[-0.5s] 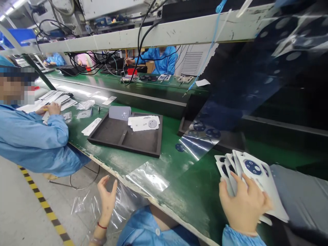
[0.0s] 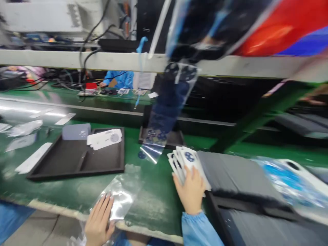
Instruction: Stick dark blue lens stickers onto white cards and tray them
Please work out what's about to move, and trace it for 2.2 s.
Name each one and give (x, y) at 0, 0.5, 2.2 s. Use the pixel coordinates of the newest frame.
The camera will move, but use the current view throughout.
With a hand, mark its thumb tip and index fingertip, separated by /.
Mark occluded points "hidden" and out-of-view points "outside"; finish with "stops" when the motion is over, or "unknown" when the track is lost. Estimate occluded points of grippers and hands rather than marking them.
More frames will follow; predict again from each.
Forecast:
stack of white cards with dark blue lens stickers: (189, 167) (187, 161) (185, 140)
left hand: (112, 217)/(111, 199) (134, 186)/(133, 175) (188, 147)/(190, 147)
right hand: (177, 173)/(186, 166) (179, 175)/(189, 156) (183, 150)/(188, 146)

